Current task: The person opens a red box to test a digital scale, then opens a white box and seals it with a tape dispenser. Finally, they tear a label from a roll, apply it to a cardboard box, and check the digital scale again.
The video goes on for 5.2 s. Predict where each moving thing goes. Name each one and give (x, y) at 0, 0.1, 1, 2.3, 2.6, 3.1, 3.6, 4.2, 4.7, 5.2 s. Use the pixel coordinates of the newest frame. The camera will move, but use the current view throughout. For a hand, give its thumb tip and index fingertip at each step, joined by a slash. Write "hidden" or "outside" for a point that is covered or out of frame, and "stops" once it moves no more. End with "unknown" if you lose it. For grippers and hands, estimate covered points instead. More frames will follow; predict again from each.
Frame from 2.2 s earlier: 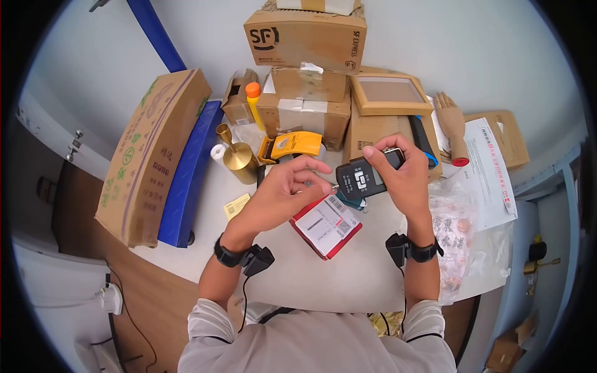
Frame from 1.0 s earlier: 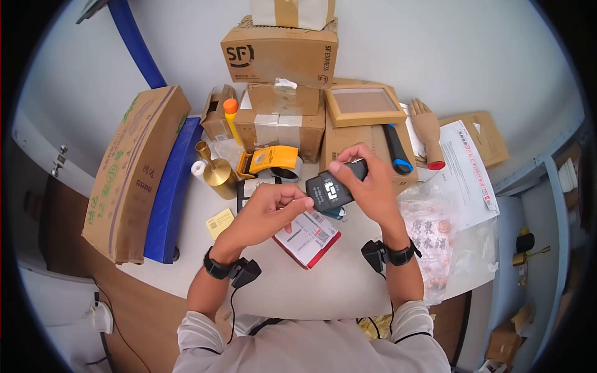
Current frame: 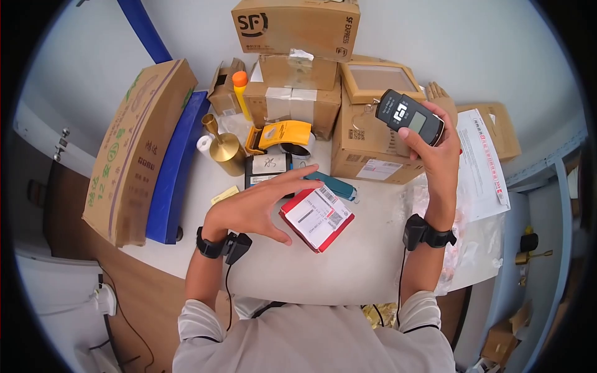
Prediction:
black digital hanging scale: (409, 117) (408, 118) (397, 124) (390, 126) stops
small red box with white interior and shipping label: (317, 217) (317, 218) (322, 215) (312, 226) (316, 229) (318, 237) (319, 240) (324, 251) (318, 239) (310, 233)
left hand: (295, 238)/(321, 185) (298, 237)/(327, 189) (306, 169)/(298, 152) (276, 216)/(289, 192) (282, 223)/(296, 202) (290, 222)/(299, 199) (319, 254)/(309, 203) (317, 245)/(322, 205) (305, 222)/(314, 199) (295, 217)/(306, 202)
right hand: (402, 129)/(420, 106) (400, 130)/(419, 107) (401, 130)/(423, 115) (350, 201)/(341, 194) (357, 207)/(354, 204) (344, 216)/(345, 207) (347, 225)/(339, 200) (351, 221)/(343, 213) (357, 210)/(337, 205) (340, 197)/(322, 203)

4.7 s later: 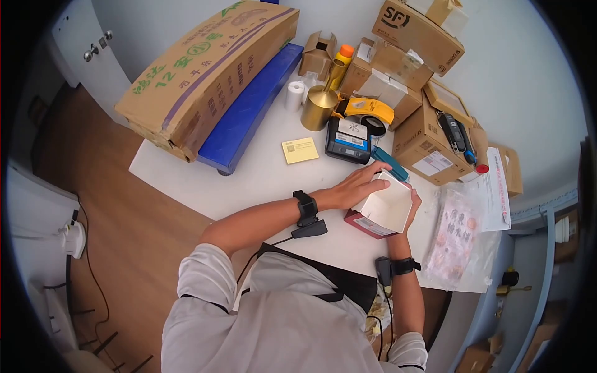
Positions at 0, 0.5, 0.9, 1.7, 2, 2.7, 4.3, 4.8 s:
left hand: (384, 184)/(389, 169) (378, 177)/(382, 170) stops
right hand: (414, 190)/(397, 183) (406, 175)/(387, 177) (404, 174)/(381, 181) stops

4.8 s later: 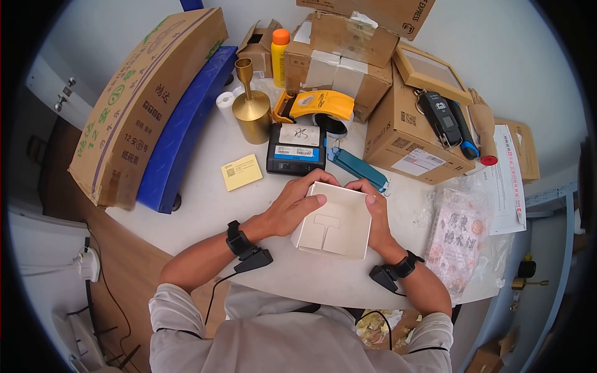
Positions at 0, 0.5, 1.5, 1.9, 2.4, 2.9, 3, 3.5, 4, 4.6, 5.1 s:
small red box with white interior and shipping label: (334, 221) (334, 221) (335, 221) (314, 227) stops
white label paper roll: (226, 105) (226, 105) (226, 105) (226, 105) (226, 102) (228, 99) (227, 98) (201, 87) (207, 97) (220, 111) (230, 114)
left hand: (324, 198)/(334, 187) (324, 198)/(335, 186) (324, 196)/(334, 184) (256, 135)/(264, 125) (229, 113)/(220, 85) (231, 110)/(223, 91) (229, 110)/(221, 91) (206, 93)/(192, 73) (208, 101)/(198, 80) (224, 121)/(221, 100) (227, 147)/(219, 124)

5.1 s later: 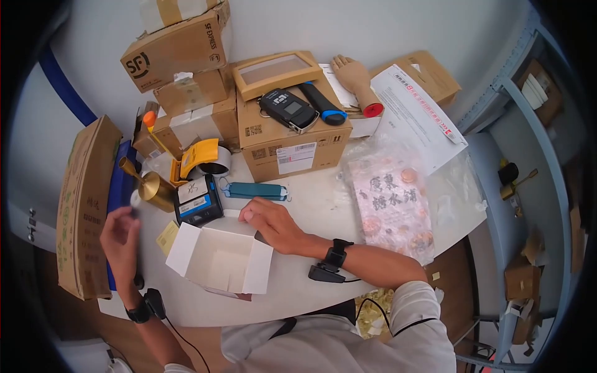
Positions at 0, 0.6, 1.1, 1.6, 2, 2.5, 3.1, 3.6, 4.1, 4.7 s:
small red box with white interior and shipping label: (221, 259) (226, 259) (228, 248) (220, 241) (232, 243) (238, 237) (230, 239) (228, 245) (224, 239) (226, 239)
left hand: (140, 226)/(130, 212) (214, 299)/(211, 238) (228, 288)/(197, 223) (227, 283)/(159, 221) (226, 283)/(160, 222) (236, 279)/(227, 248) (218, 242)/(196, 209) (206, 246)/(212, 233) (231, 273)/(222, 234) (233, 271)/(227, 236)
right hand: (250, 216)/(246, 219) (254, 210)/(250, 215) (271, 190)/(262, 200) (251, 218)/(255, 201) (276, 202)/(259, 208) (273, 209)/(258, 198) (245, 230)/(246, 227) (251, 243)/(240, 218) (240, 258)/(234, 230) (243, 254)/(235, 233)

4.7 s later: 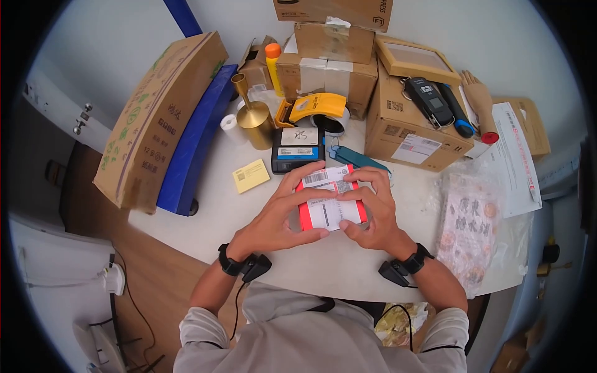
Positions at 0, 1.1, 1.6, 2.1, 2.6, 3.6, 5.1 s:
small red box with white interior and shipping label: (330, 200) (332, 197) (332, 197) (337, 203) (335, 211) (337, 215) (318, 195)
yellow tape dispenser: (313, 108) (312, 108) (312, 98) (365, 153) (352, 177) (328, 183) (389, 164)
left hand: (322, 235)/(334, 198) (322, 230)/(333, 177) (323, 229)/(331, 175) (326, 230)/(315, 153) (327, 230)/(320, 159) (326, 240)/(329, 185) (316, 222)/(308, 163)
right hand: (340, 221)/(343, 198) (326, 124)/(332, 94) (307, 117)/(329, 86) (380, 170)/(391, 114) (369, 206)/(366, 151) (341, 212)/(324, 156) (407, 194)/(380, 140)

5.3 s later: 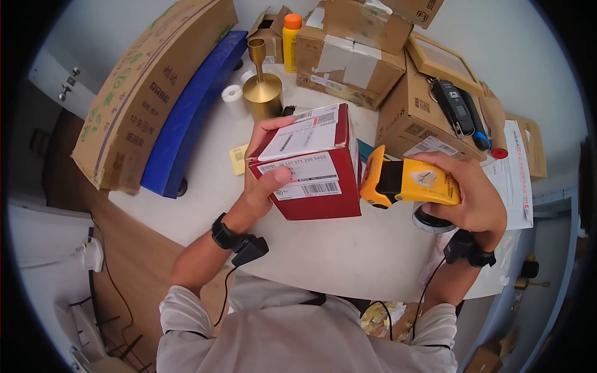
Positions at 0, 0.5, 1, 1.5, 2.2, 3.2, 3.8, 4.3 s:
small red box with white interior and shipping label: (308, 166) (338, 199) (338, 193) (349, 214) (342, 222) (302, 153) (329, 174) (340, 181)
yellow tape dispenser: (410, 183) (429, 166) (397, 183) (397, 189) (354, 190) (409, 148) (438, 135) (422, 146)
left hand: (295, 177)/(295, 124) (329, 225)/(335, 158) (344, 236)/(338, 150) (337, 249)/(353, 156) (341, 235)/(343, 161) (269, 168)/(280, 116) (320, 209)/(308, 123) (328, 222)/(319, 132)
right hand: (434, 206)/(419, 151) (443, 200)/(439, 143) (417, 209)/(403, 160) (416, 215)/(397, 165) (384, 222)/(364, 161) (416, 183)/(419, 125) (444, 175)/(450, 118) (430, 180)/(437, 125)

